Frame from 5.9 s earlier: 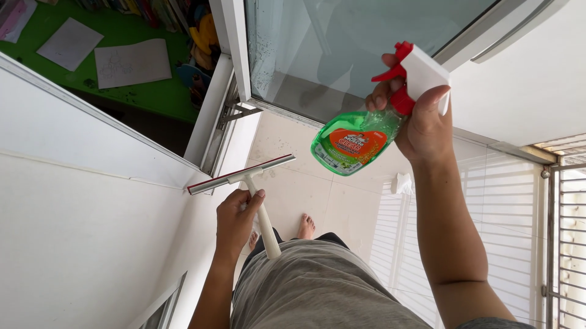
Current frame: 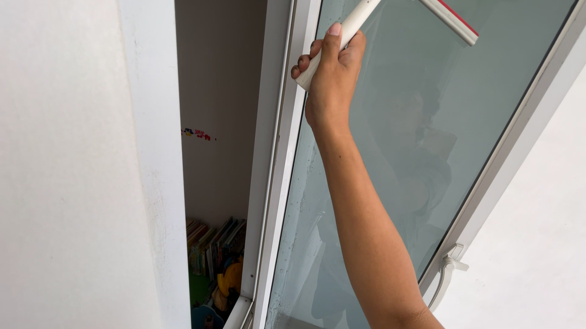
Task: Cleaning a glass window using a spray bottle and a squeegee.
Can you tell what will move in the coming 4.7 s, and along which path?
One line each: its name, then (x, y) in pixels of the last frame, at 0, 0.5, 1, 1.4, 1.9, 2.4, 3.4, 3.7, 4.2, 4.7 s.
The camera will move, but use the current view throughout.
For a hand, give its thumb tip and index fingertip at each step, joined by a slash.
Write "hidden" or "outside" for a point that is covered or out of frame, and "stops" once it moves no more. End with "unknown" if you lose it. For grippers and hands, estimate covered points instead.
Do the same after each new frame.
white squeegee with red blade: (366, 7) (372, 33) (366, 77) (346, 119) (356, 128) (361, 151) (338, 219) (335, 232) (328, 253) (323, 273)
crumpled white tissue: hidden hidden hidden (299, 294) (300, 289) (298, 291) (277, 306) (278, 308) (275, 319) (269, 328)
right hand: (338, 24)/(331, 37) (333, 64)/(328, 77) (330, 106)/(325, 111) (332, 123)/(326, 124) (331, 151)/(324, 147) (325, 189)/(319, 184) (307, 253)/(306, 247) (305, 266)/(304, 260) (302, 285)/(301, 279) (299, 303)/(299, 298)

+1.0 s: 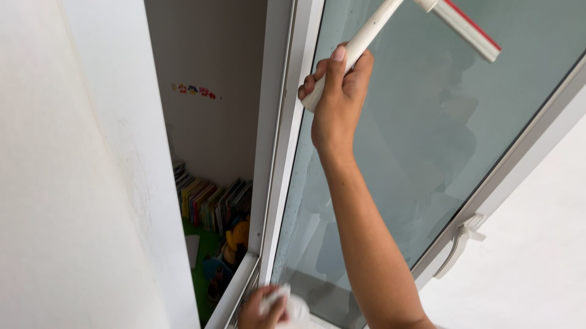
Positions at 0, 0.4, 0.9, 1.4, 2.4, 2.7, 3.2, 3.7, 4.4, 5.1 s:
white squeegee with red blade: (389, 7) (361, 63) (372, 74) (375, 102) (345, 178) (341, 192) (333, 212) (327, 231) (319, 255) (311, 283)
crumpled white tissue: hidden (302, 250) (303, 245) (301, 247) (280, 259) (281, 261) (279, 270) (273, 279) (267, 295) (265, 318)
right hand: (343, 46)/(337, 53) (344, 68)/(338, 69) (341, 101)/(334, 97) (333, 145)/(327, 140) (312, 211)/(310, 205) (309, 223)/(308, 218) (305, 241)/(305, 236) (302, 258)/(302, 253) (296, 280)/(296, 276) (292, 306)/(293, 302)

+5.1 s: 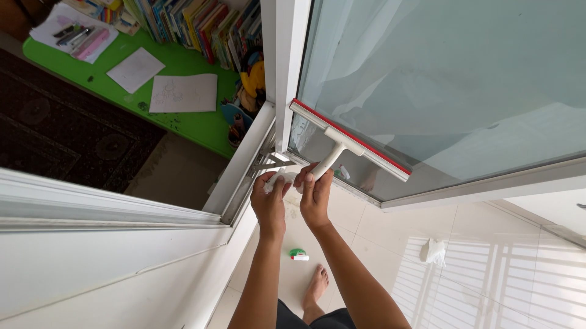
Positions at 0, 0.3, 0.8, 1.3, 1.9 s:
white squeegee with red blade: (337, 151) (331, 159) (325, 170) (320, 175) (314, 179)
crumpled white tissue: (278, 180) (278, 187) (276, 197) (275, 204) (273, 209)
left hand: (278, 177)/(277, 173) (277, 185)/(275, 182) (275, 195)/(272, 192) (274, 202)/(272, 200) (273, 206)/(272, 205)
right hand: (309, 174)/(311, 170) (305, 181)/(307, 177) (301, 189)/(303, 188) (298, 193)/(299, 192) (295, 198)/(296, 197)

